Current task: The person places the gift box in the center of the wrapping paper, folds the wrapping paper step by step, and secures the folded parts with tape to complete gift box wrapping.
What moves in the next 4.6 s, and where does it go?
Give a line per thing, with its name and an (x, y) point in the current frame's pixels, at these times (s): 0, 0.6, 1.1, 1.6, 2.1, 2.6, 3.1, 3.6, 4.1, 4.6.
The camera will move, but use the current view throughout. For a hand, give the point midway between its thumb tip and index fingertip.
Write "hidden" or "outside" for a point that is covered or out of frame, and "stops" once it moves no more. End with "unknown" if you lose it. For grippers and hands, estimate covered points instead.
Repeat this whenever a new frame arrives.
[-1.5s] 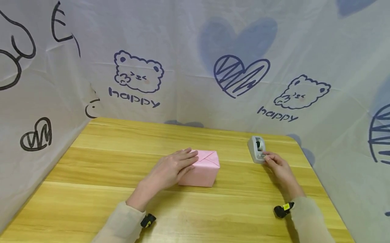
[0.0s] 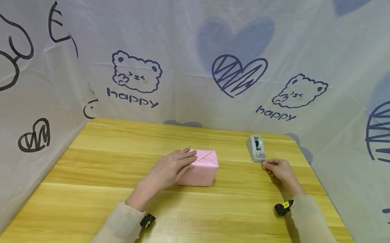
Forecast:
piece of clear tape: (262, 162) (263, 163) (258, 165) (232, 161) (205, 161) (197, 162) (198, 159) (198, 162) (198, 164) (200, 166)
right hand: (259, 161) (260, 162) (254, 164) (230, 158) (209, 159) (204, 158) (206, 157) (205, 158) (205, 160) (209, 163)

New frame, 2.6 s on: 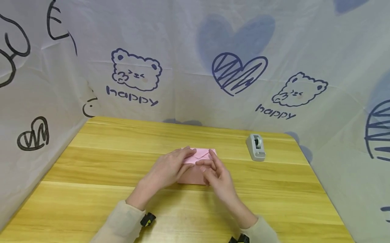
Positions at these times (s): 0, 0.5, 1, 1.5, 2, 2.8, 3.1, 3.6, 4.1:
left hand: (193, 156) (193, 156) (194, 156) (195, 159) (195, 160) (195, 158) (195, 158) (186, 151) unknown
right hand: (204, 156) (206, 156) (205, 156) (205, 159) (209, 161) (200, 161) (199, 161) (211, 150) unknown

